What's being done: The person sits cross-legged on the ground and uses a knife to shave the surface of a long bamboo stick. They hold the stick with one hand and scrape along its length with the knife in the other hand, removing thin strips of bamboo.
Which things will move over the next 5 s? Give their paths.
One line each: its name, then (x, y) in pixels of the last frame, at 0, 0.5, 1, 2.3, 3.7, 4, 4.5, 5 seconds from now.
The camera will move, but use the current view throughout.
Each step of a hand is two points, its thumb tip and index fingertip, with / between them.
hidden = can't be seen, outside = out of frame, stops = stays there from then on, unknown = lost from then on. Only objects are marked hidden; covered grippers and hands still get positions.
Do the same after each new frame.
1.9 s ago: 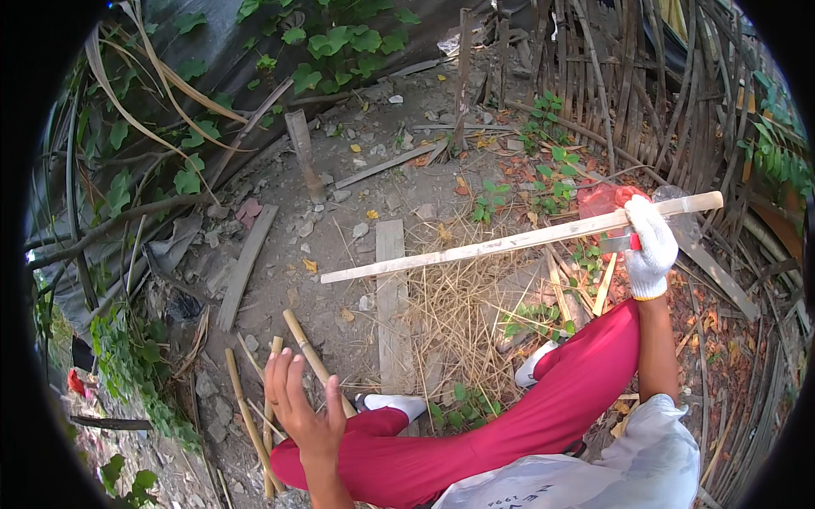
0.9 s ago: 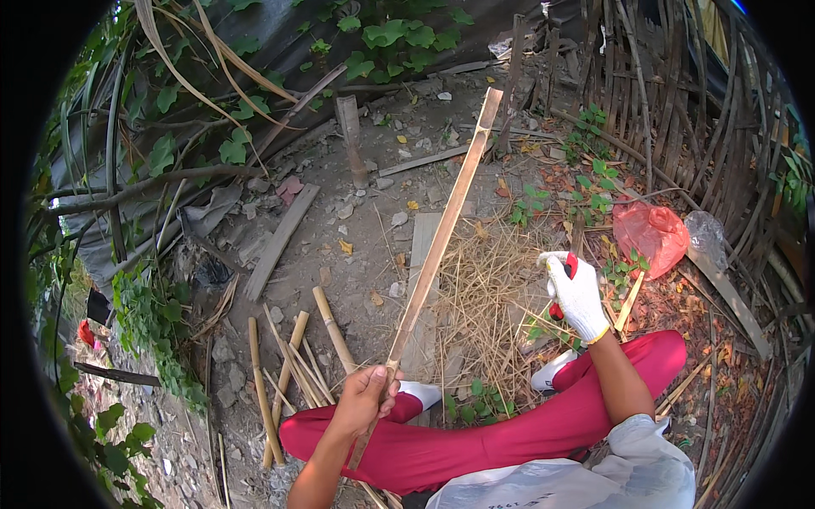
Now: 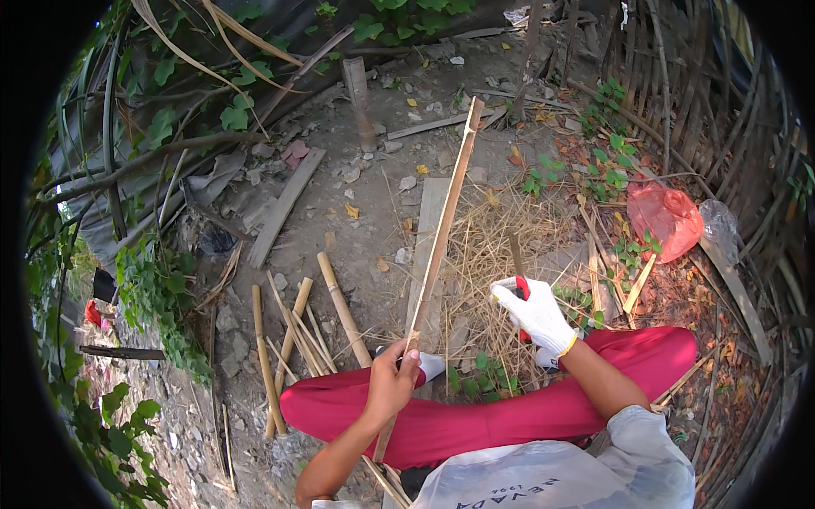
red-handled knife: (521, 282) (496, 278) (494, 283) hidden (644, 248) (599, 256) (586, 265) (626, 236)
tapered bamboo strip with a node: (430, 274) (475, 286) (472, 279) hidden (276, 441) stops
flat bamboo strip: (606, 261) (606, 261) (606, 261) (625, 323) (478, 224) (442, 268) (417, 281) (446, 230)
left hand: (417, 352)/(421, 347) (430, 372)/(430, 353) (409, 370)/(412, 354) (241, 422)/(235, 424) (339, 294)/(308, 264) (362, 292)/(350, 275) (326, 309)/(325, 298) (373, 301)/(363, 317)
right hand: (497, 292)/(496, 293) (492, 260)/(473, 276) (482, 269)/(466, 281) (639, 367)/(646, 365) (641, 248)/(638, 238) (595, 253)/(591, 243) (578, 256)/(582, 239) (599, 230)/(622, 202)

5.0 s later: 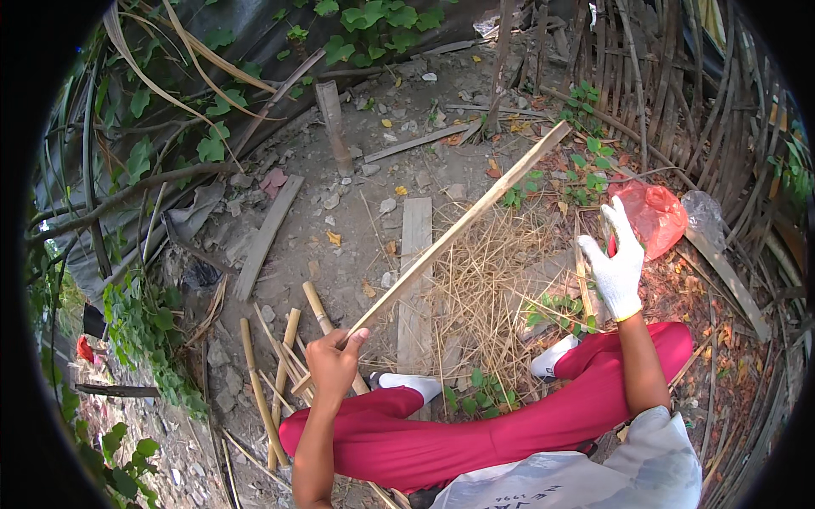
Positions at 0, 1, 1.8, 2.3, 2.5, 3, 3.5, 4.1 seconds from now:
red-handled knife: (613, 242) (457, 342) (443, 323) (460, 293) (476, 277) (496, 256) (504, 254) (562, 238)
flat bamboo strip: (430, 255) (445, 317) (429, 328) (441, 342) (445, 354) (455, 370) (455, 381) (398, 343)
left hand: (363, 330)/(354, 347) (432, 373)/(447, 386) (425, 363)/(435, 378) (432, 381)/(443, 401) (424, 406)/(432, 424) (430, 440)/(435, 455) (426, 461)/(433, 473) (339, 416)/(329, 411)
right hand: (585, 239)/(607, 208) (463, 348)/(470, 348) (444, 323)/(450, 325) (463, 293)/(469, 295) (479, 278)/(483, 280) (499, 257)/(503, 260) (507, 257)/(511, 258) (542, 243)/(561, 252)

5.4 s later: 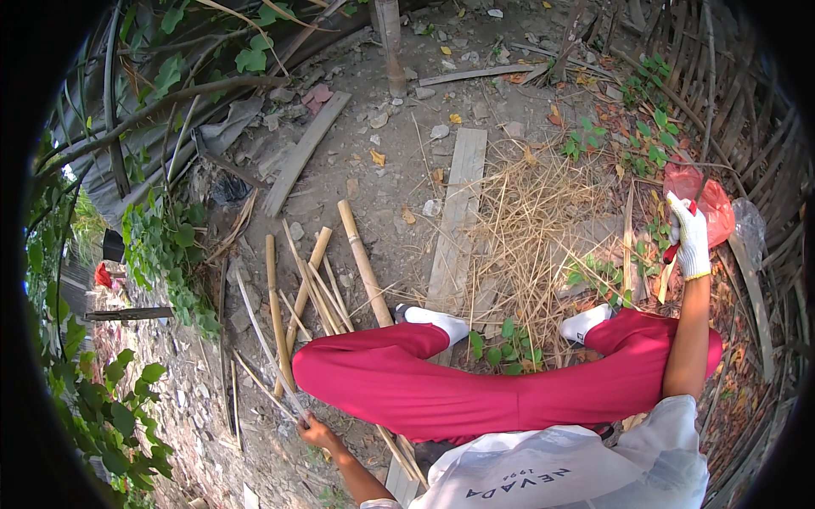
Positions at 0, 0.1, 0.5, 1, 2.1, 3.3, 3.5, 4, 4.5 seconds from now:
red-handled knife: (690, 210) (687, 209) (680, 213) (679, 227) (674, 228) (654, 229) (593, 252) (569, 254) (531, 275)
flat bamboo strip: (267, 352) (255, 348) (311, 354) (310, 343) hidden hidden hidden hidden hidden
pale narrow bamboo strip: hidden hidden hidden hidden hidden (333, 276) (404, 299) (480, 297) (490, 318)
left hand: (304, 411)/(301, 414) (298, 412)/(295, 415) (341, 394)/(345, 385) (362, 401)/(366, 399) (341, 386)/(344, 384) (337, 343)/(322, 326) (402, 323)/(398, 307) (462, 348)/(461, 329) (466, 391)/(461, 375)
right hand: (670, 197)/(676, 213) (667, 198)/(674, 213) (657, 202)/(665, 217) (658, 217)/(664, 231) (653, 219)/(662, 234) (629, 222)/(640, 239) (565, 256)/(594, 265) (547, 251)/(547, 269) (504, 275)/(521, 299)

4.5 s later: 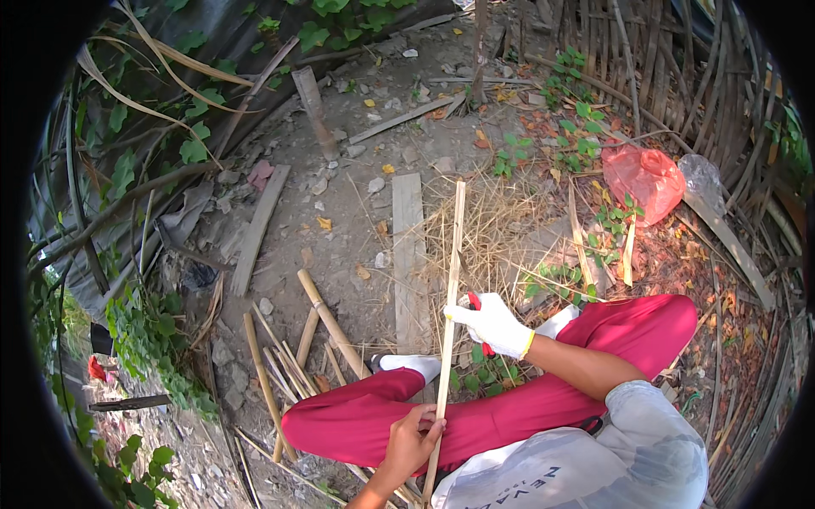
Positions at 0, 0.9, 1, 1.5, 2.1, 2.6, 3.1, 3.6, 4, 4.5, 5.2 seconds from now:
red-handled knife: (475, 302) (482, 295) (477, 305) (490, 274) (471, 299) (513, 230) (519, 264) (453, 291) (445, 300) (451, 303) (475, 224)
pale narrow bamboo strip: (447, 350) (452, 353) (451, 359) (443, 350) (445, 372) (445, 370) (430, 359) (431, 359) (435, 365) (437, 368) (443, 372)
left hand: (443, 421)/(436, 407) (441, 373)/(450, 371) (439, 371)/(449, 372) (440, 337)/(453, 349) (449, 354)/(455, 368) (445, 359)/(451, 372) (435, 350)/(439, 357) (436, 349)/(447, 351) (438, 353)/(442, 360) (442, 352)/(439, 358) (448, 360)/(447, 370)
right hand: (448, 309)/(472, 326) (454, 303)/(458, 312) (450, 312)/(454, 322) (483, 280)/(494, 280) (477, 302)/(483, 301) (516, 234)/(520, 235) (505, 278)/(518, 293) (453, 295)/(466, 296) (453, 304)/(462, 303) (459, 302)/(465, 300) (479, 227)/(484, 227)

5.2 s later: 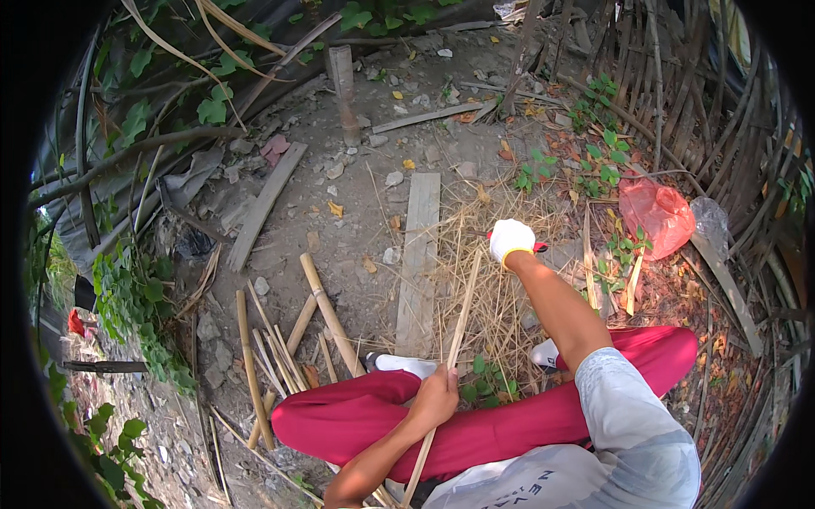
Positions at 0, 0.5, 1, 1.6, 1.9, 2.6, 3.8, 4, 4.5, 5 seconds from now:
red-handled knife: (493, 234) (503, 280) (465, 304) (460, 297) (503, 249) (477, 281) (479, 259) (517, 243) (461, 312) (461, 312)
pale narrow bamboo strip: (447, 380) (442, 367) (440, 367) (435, 377) (452, 378) (431, 372) (439, 382) (433, 371) (435, 374) (441, 384)
left hand: (454, 369)/(450, 379) (448, 360)/(454, 371) (436, 350)/(451, 368) (437, 361)/(440, 383) (450, 378)/(448, 394) (429, 349)/(435, 375) (443, 365)/(445, 387) (436, 359)/(442, 384) (440, 352)/(443, 375) (447, 365)/(446, 381)
right hand: (497, 237)/(501, 239) (492, 288)/(507, 292) (468, 306)/(478, 310) (466, 299)/(471, 296) (503, 253)/(509, 254) (456, 294)/(473, 299) (485, 264)/(489, 265) (519, 248)/(525, 249) (468, 317)/(474, 319) (468, 318)/(475, 317)

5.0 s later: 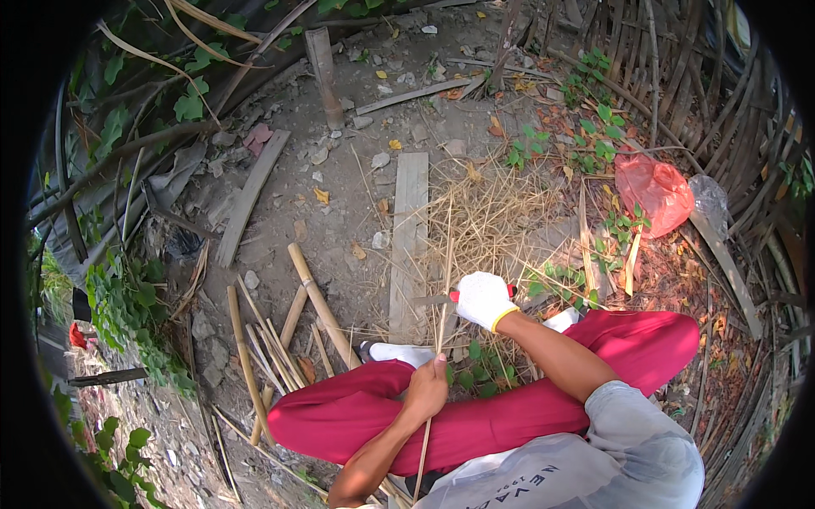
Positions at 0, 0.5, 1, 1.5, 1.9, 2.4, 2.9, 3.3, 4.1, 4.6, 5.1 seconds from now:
red-handled knife: (455, 296) (523, 238) (459, 296) (451, 300) (473, 241) (492, 263) (448, 304) (445, 296) (491, 219) (488, 264) (460, 296)
pale narrow bamboo strip: (436, 373) (434, 361) (428, 357) (428, 365) (431, 371) (434, 356) (430, 361) (430, 373) (435, 366) stops
left hand: (441, 353)/(441, 368) (438, 344)/(449, 359) (422, 341)/(437, 355) (425, 344)/(430, 365) (434, 351)/(436, 369) (429, 346)/(440, 364) (428, 343)/(438, 361) (430, 343)/(436, 363) (436, 346)/(442, 369) (430, 341)/(438, 359) (442, 349)/(445, 354)
right hand: (462, 302)/(469, 301) (522, 248)/(529, 248) (463, 301)/(469, 303) (458, 299)/(465, 299) (479, 245)/(486, 245) (485, 273)/(496, 274) (457, 309)/(463, 309) (452, 299)/(459, 297) (491, 217)/(495, 217) (472, 276)/(491, 278) (464, 299)/(472, 303)

